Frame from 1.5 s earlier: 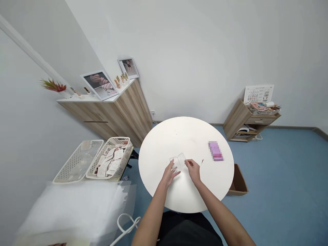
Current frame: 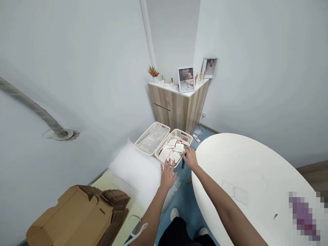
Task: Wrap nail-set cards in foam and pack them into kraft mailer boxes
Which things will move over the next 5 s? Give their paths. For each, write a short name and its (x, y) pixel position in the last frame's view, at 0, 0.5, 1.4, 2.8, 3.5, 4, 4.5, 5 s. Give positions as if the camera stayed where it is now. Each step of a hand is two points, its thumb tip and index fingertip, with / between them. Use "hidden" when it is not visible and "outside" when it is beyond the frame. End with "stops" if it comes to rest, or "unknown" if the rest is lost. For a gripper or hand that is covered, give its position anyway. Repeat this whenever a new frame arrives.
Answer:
clear plastic hinged case: (235, 192) (235, 192) (235, 192) (234, 188) (234, 188) (232, 189) (238, 177) (243, 177)
nail-set card with red nails: hidden (183, 143) (223, 180) (228, 187) (234, 188) (233, 189) (239, 177) (243, 178)
left hand: (176, 171)/(175, 161) (176, 172)/(175, 160) (219, 175)/(219, 176) (223, 189)/(224, 186) (226, 200)/(233, 192) (225, 208)/(223, 185) (225, 215)/(221, 186) (231, 210)/(224, 187)
right hand: (184, 154)/(183, 147) (180, 153)/(177, 144) (227, 190)/(222, 174) (250, 196)/(246, 191) (236, 202)/(231, 191) (236, 201)/(235, 187) (243, 184)/(241, 174) (234, 181)/(234, 171)

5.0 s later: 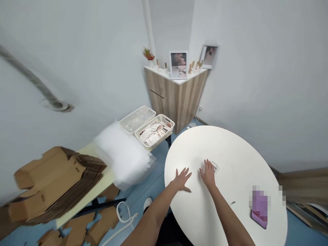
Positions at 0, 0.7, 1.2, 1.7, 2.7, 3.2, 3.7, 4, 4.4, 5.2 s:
clear plastic hinged case: (214, 166) (214, 166) (214, 166) (214, 166) (214, 166) (214, 166) (214, 166) (211, 165) (214, 167) (198, 182)
nail-set card with red nails: (214, 166) (214, 166) (214, 166) (214, 166) (214, 166) (214, 166) (214, 166) (212, 165) (215, 167) (198, 182)
white foam sheet: (123, 153) (123, 153) (114, 150) (114, 150) (166, 164) (185, 171) (194, 161) stops
left hand: (190, 192)/(191, 173) (121, 170)/(125, 163) (115, 161)/(118, 162) (125, 172)/(129, 173) (156, 176)/(166, 170) (184, 192)/(191, 181) (192, 181)/(194, 169) (192, 182)/(194, 171) (187, 187)/(190, 175) (181, 192)/(187, 186)
right hand: (201, 168)/(204, 160) (141, 170)/(140, 163) (119, 167)/(125, 163) (133, 164)/(133, 168) (187, 165)/(187, 164) (203, 156)/(201, 152) (199, 182)/(198, 174) (210, 172)/(215, 163) (214, 173)/(219, 165) (197, 188)/(199, 175)

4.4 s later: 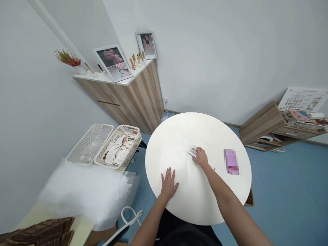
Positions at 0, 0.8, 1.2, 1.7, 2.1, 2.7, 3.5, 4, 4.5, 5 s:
clear plastic hinged case: (193, 151) (183, 173) (184, 177) (184, 177) (184, 177) (184, 178) hidden hidden hidden hidden
nail-set card with red nails: (193, 151) (183, 173) (184, 177) (184, 177) (184, 177) hidden hidden hidden hidden hidden
white foam sheet: (174, 159) (174, 159) (182, 168) (183, 172) (182, 171) (183, 167) (182, 170) (182, 172) (183, 181) (182, 177)
left hand: (177, 181)/(175, 170) (173, 190)/(176, 181) (174, 187)/(178, 185) (174, 183)/(176, 183) (178, 189)/(187, 180) (179, 180)/(184, 174) (178, 172)/(177, 171) (178, 177)/(183, 169) (181, 191)/(184, 179) (180, 178)/(178, 178)
right hand: (194, 155)/(196, 147) (185, 177)/(183, 165) (190, 190)/(188, 184) (193, 182)/(193, 185) (193, 177)/(193, 178) (188, 181)/(184, 175) (187, 173)/(185, 169) (187, 176)/(181, 170) (186, 191)/(183, 179) (186, 178)/(186, 177)

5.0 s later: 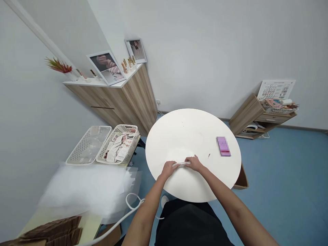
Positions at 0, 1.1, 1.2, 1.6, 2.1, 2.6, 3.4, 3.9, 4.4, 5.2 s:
white foam sheet: (181, 163) (181, 163) (179, 163) (173, 166) (174, 164) (178, 161) (180, 159) (179, 154) stops
left hand: (179, 164)/(178, 166) (185, 177)/(185, 164) (184, 177)/(184, 163) (167, 171)/(164, 163) (172, 166)/(173, 169) (180, 167)/(181, 162) (179, 169)/(182, 164) (177, 155)/(179, 151) (173, 154)/(174, 148) outside
right hand: (185, 164)/(184, 164) (188, 162)/(190, 164) (187, 162)/(189, 164) (182, 173)/(179, 168) (181, 174)/(178, 167) (183, 171)/(178, 162) (184, 161)/(177, 159) (186, 159)/(182, 153) (182, 164)/(176, 156) (114, 203)/(107, 198)

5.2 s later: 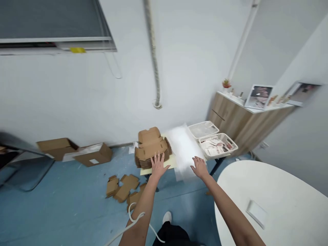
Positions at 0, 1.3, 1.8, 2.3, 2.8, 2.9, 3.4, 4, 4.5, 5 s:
kraft mailer box: (152, 143) (149, 140) (216, 158) (288, 245) (272, 244) (273, 244) (272, 239) (275, 243) (272, 243) (275, 245)
left hand: (169, 164)/(164, 153) (141, 149)/(146, 145) (200, 162)/(209, 159) (264, 237)/outside (247, 238)/(253, 242) (251, 244)/outside outside outside outside outside
right hand: (193, 165)/(192, 159) (157, 143)/(152, 141) (222, 166)/(218, 156) outside outside outside outside outside outside outside

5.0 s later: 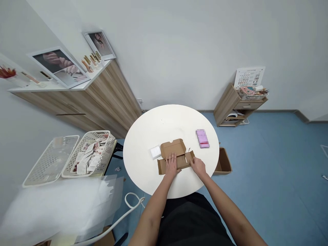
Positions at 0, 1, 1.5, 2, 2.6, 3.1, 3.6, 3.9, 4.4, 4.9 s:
left hand: (180, 169)/(176, 153) (178, 169)/(174, 153) (179, 171)/(174, 153) (179, 171)/(174, 153) (182, 168)/(180, 154) (165, 166)/(166, 167) (171, 165)/(173, 167) (176, 163)/(176, 166) (175, 162)/(172, 159) (170, 162)/(173, 160)
right hand: (191, 160)/(190, 162) (195, 155)/(192, 160) (183, 160)/(186, 160) (185, 161)/(187, 160) (186, 171)/(182, 153) stops

